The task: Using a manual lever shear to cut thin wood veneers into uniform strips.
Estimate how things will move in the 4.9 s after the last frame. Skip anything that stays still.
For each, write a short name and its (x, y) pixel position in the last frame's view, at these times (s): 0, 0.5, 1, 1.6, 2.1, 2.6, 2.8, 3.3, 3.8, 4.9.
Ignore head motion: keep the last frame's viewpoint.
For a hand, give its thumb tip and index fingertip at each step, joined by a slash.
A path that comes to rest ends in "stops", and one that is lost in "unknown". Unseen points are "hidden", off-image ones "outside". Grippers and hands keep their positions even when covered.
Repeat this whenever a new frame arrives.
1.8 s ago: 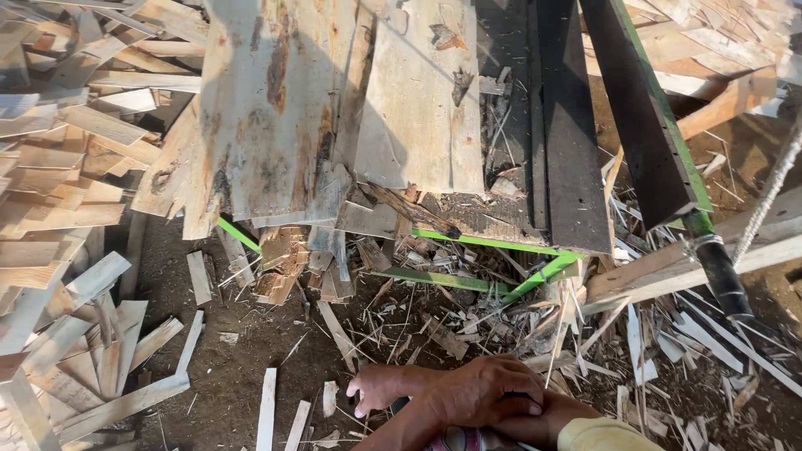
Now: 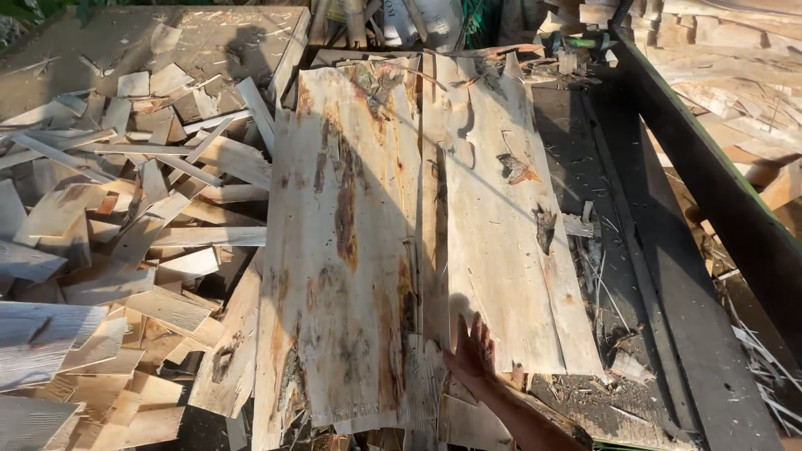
wide pale veneer sheet with ragged end: (508, 225) (513, 234) (489, 267) (497, 260) (556, 255) outside (780, 252) (529, 248) (501, 258) (485, 254)
right hand: (445, 351)/(463, 312) (534, 350)/(539, 357) (534, 435)/(566, 406) (529, 438)/(534, 418) unknown

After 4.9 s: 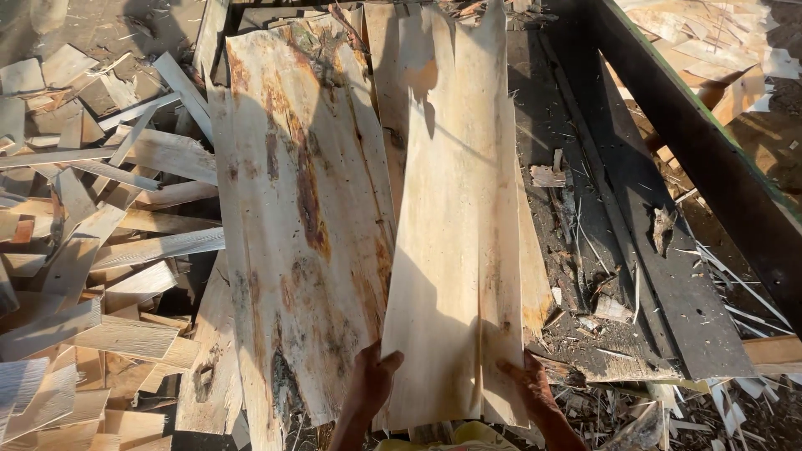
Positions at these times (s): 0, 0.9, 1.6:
wide pale veneer sheet with ragged end: (457, 225) (281, 257) (281, 257)
tan veneer sheet with dark streaks: (391, 113) (391, 113) (451, 203)
left hand: (399, 351)/(398, 338) (348, 369)/(335, 352) (412, 401)/(407, 386)
right hand: (498, 363)/(500, 351) (405, 324)/(425, 289) (476, 270)/(474, 256)

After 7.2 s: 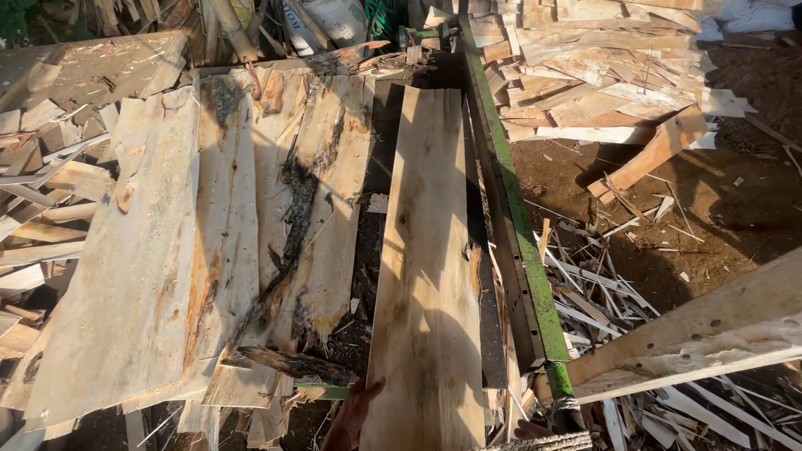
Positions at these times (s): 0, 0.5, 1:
tan veneer sheet with dark streaks: (426, 269) (414, 238) (430, 256)
left hand: (377, 377)/(384, 379) (403, 382)/(405, 361) (417, 402)/(399, 381)

